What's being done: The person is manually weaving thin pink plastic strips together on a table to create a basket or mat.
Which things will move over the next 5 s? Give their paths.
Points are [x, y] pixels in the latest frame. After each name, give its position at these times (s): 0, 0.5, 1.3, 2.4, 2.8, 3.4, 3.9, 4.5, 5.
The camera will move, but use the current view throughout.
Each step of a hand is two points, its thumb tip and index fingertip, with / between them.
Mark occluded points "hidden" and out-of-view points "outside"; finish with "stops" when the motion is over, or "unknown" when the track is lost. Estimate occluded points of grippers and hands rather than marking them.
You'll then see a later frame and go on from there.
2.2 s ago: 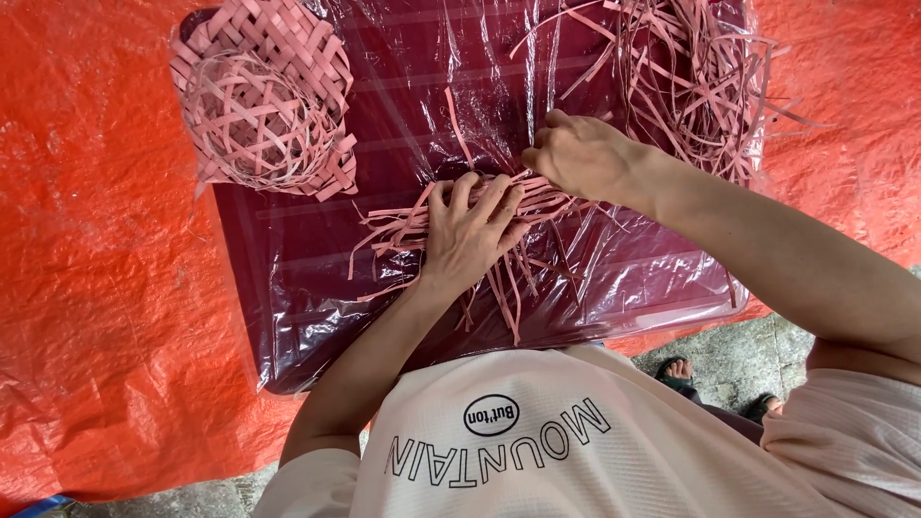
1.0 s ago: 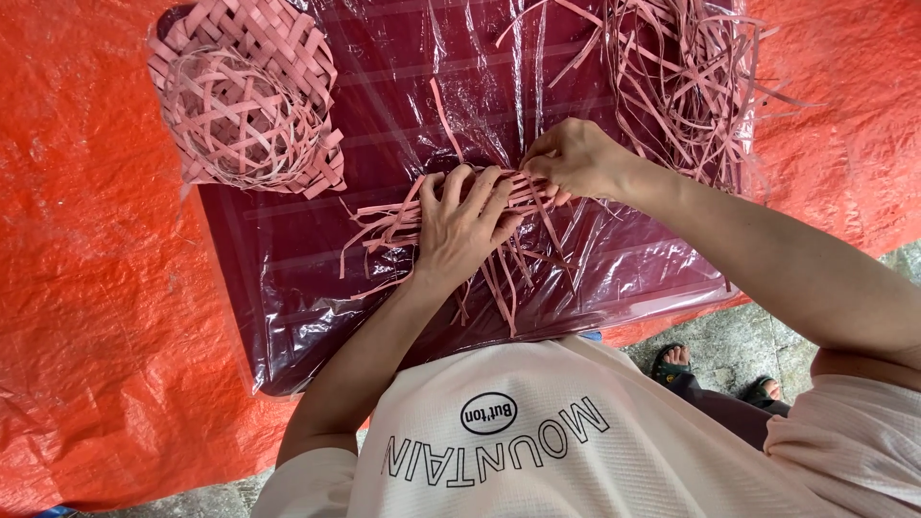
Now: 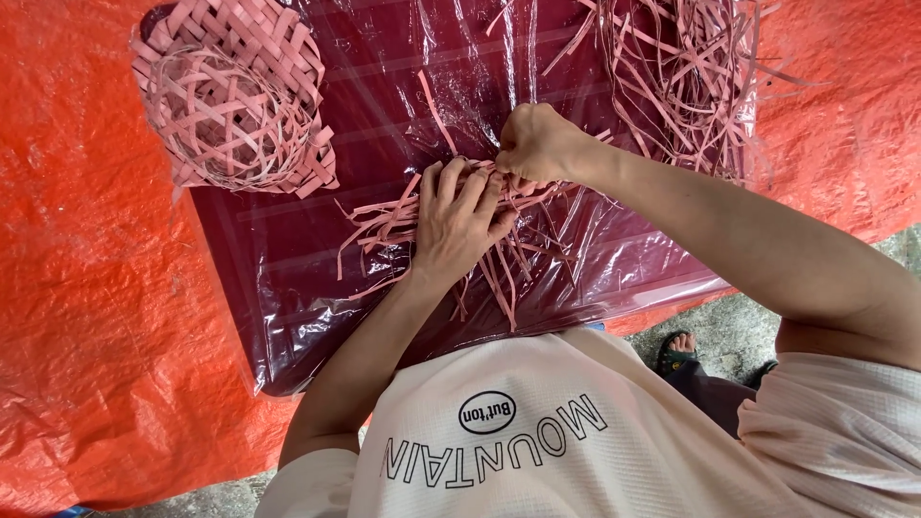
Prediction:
left hand: [514, 211]/[493, 194] [499, 213]/[490, 173] [515, 217]/[491, 165] [518, 219]/[497, 173] [521, 219]/[501, 169] [516, 221]/[514, 170] [517, 220]/[513, 169] [520, 220]/[514, 177] [517, 218]/[511, 183]
right hand: [500, 162]/[502, 168] [503, 166]/[496, 169] [503, 162]/[502, 165] [537, 194]/[514, 171] [523, 193]/[503, 164] [551, 207]/[529, 163] [566, 207]/[574, 199] [583, 152]/[584, 163] [571, 145]/[572, 156]

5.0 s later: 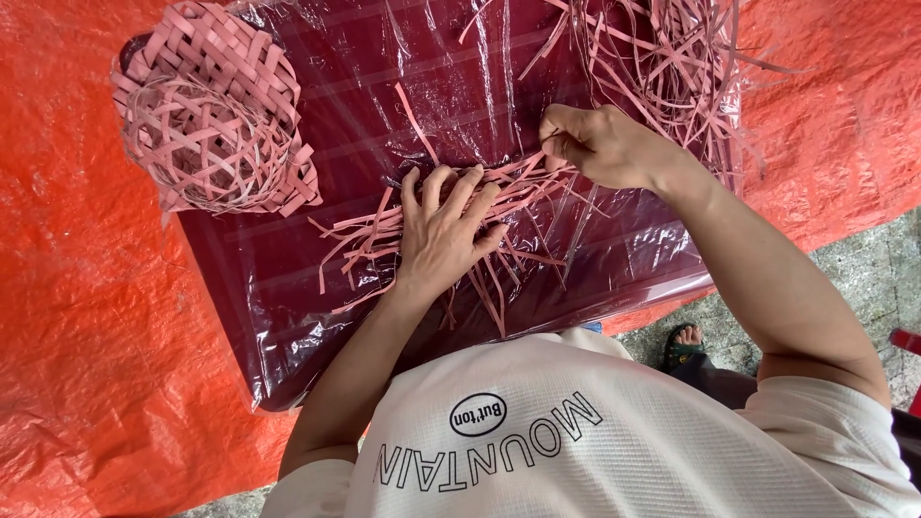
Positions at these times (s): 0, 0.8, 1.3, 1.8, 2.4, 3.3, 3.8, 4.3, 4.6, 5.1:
left hand: [500, 223]/[492, 188] [507, 225]/[484, 175] [510, 227]/[472, 173] [501, 226]/[504, 205] [503, 226]/[483, 210] [506, 227]/[489, 180] [521, 240]/[487, 176] [507, 236]/[500, 172] [507, 233]/[501, 172] [504, 221]/[503, 175]
right hand: [548, 148]/[550, 158] [538, 129]/[532, 136] [519, 149]/[519, 147] [526, 156]/[521, 156] [525, 239]/[509, 245] [522, 246]/[523, 255] [530, 246]/[528, 257] [532, 264]/[524, 247] [533, 266]/[532, 252] [516, 254]/[511, 231]

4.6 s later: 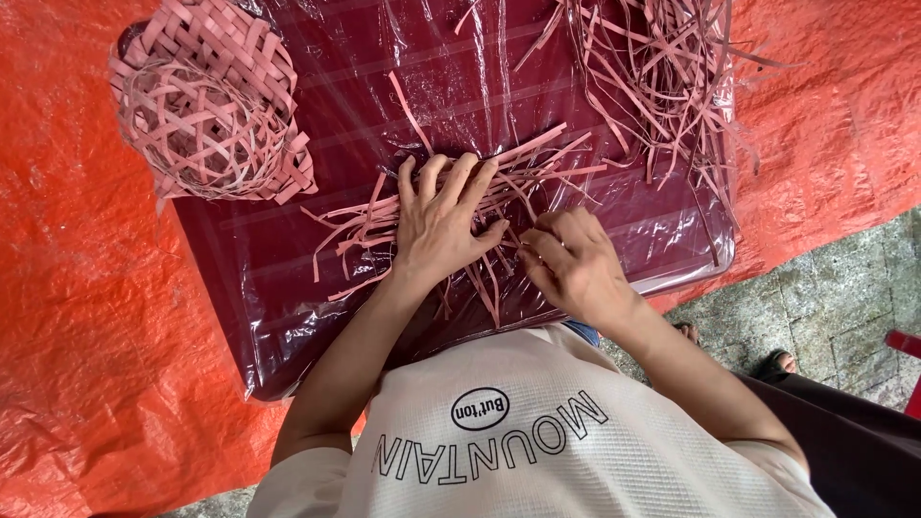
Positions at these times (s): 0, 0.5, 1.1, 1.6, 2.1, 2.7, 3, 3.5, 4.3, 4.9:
left hand: [499, 223]/[493, 161] [496, 209]/[495, 164] [487, 198]/[494, 163] [484, 197]/[494, 163] [478, 200]/[492, 164] [474, 205]/[490, 164] [476, 202]/[488, 167] [472, 205]/[474, 186] [468, 198]/[471, 161] [468, 195]/[472, 165]
right hand: [524, 254]/[523, 240] [508, 244]/[503, 221] [501, 242]/[491, 227] [491, 250]/[488, 227] [502, 225]/[486, 201] [497, 232]/[487, 197] [508, 213]/[508, 188] [490, 226]/[486, 217] [490, 204]/[485, 190] [495, 210]/[483, 190]

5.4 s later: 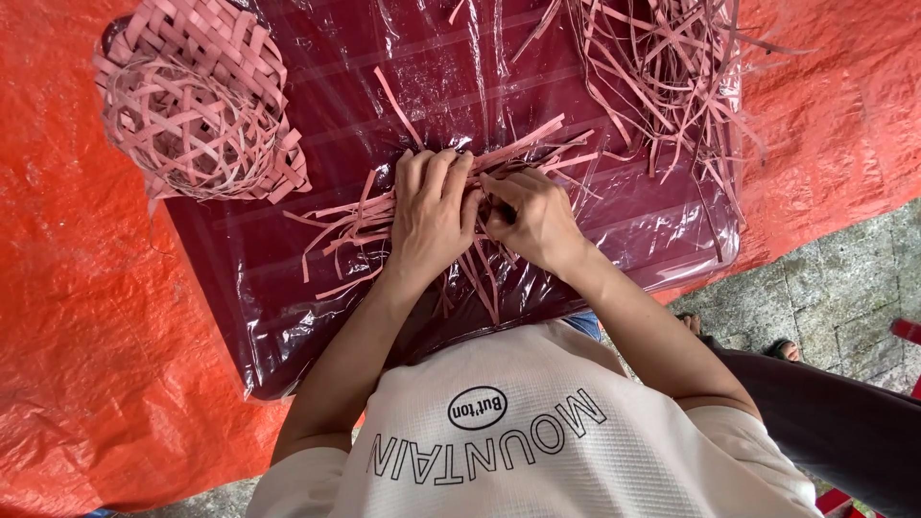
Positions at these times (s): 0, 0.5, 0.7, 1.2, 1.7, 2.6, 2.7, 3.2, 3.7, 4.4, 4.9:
left hand: [473, 191]/[471, 159] [460, 198]/[480, 175] [460, 197]/[480, 179] [469, 191]/[466, 184] [470, 191]/[470, 189] stops
right hand: [497, 215]/[486, 191] [500, 225]/[484, 205] [502, 228]/[482, 196] [518, 193]/[507, 192] [526, 164]/[498, 178] [521, 167]/[513, 177] [524, 163]/[520, 176] [549, 146]/[543, 156] [512, 172]/[516, 169] [528, 167]/[526, 171] [530, 147]/[533, 163]

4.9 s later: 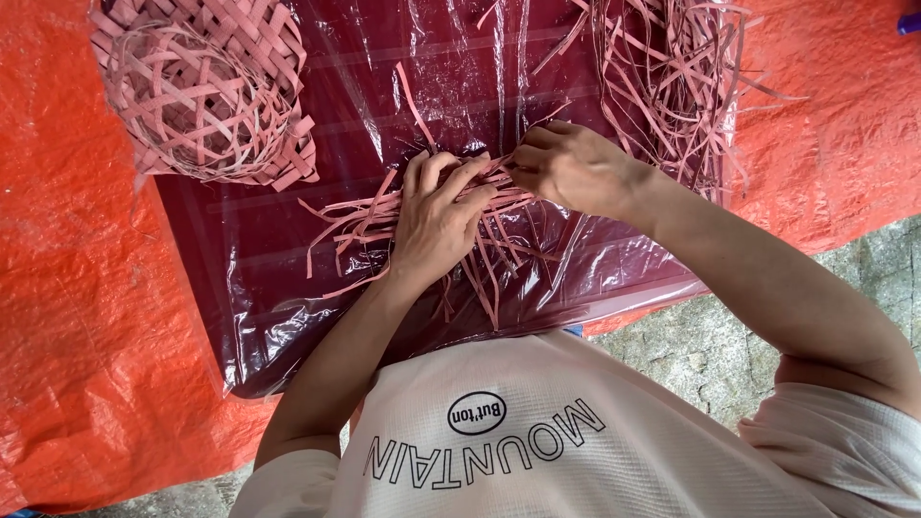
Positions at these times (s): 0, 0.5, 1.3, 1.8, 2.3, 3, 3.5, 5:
left hand: [473, 202]/[489, 199] [472, 203]/[489, 198] [474, 201]/[487, 201] [475, 202]/[488, 201] [477, 202]/[490, 199] [484, 197]/[489, 180] [501, 222]/[490, 164] [495, 223]/[496, 181]
right hand: [550, 159]/[552, 175] [568, 160]/[543, 173] [581, 174]/[576, 176] [546, 160]/[550, 168] [528, 183]/[528, 178] [505, 194]/[508, 184] [505, 210]/[501, 182] [525, 195]/[525, 195]

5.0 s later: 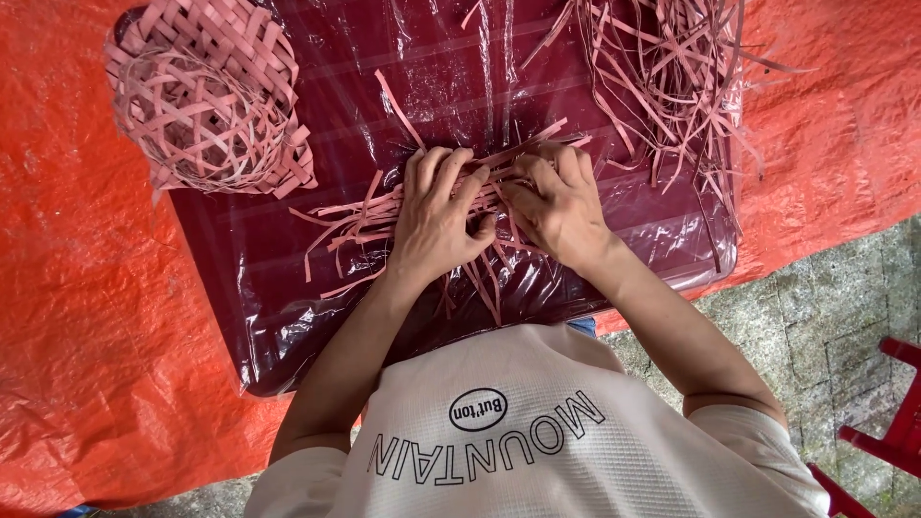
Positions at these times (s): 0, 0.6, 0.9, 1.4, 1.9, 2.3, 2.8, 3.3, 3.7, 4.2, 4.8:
right hand: [516, 188]/[515, 188] [499, 219]/[504, 208] [511, 213]/[509, 204] [533, 203]/[519, 197] [532, 167]/[515, 162] [546, 177]/[524, 171] [524, 176]/[528, 176] [544, 174]/[540, 180] [539, 197]/[530, 185] [524, 182]/[525, 186] [499, 193]/[496, 187]

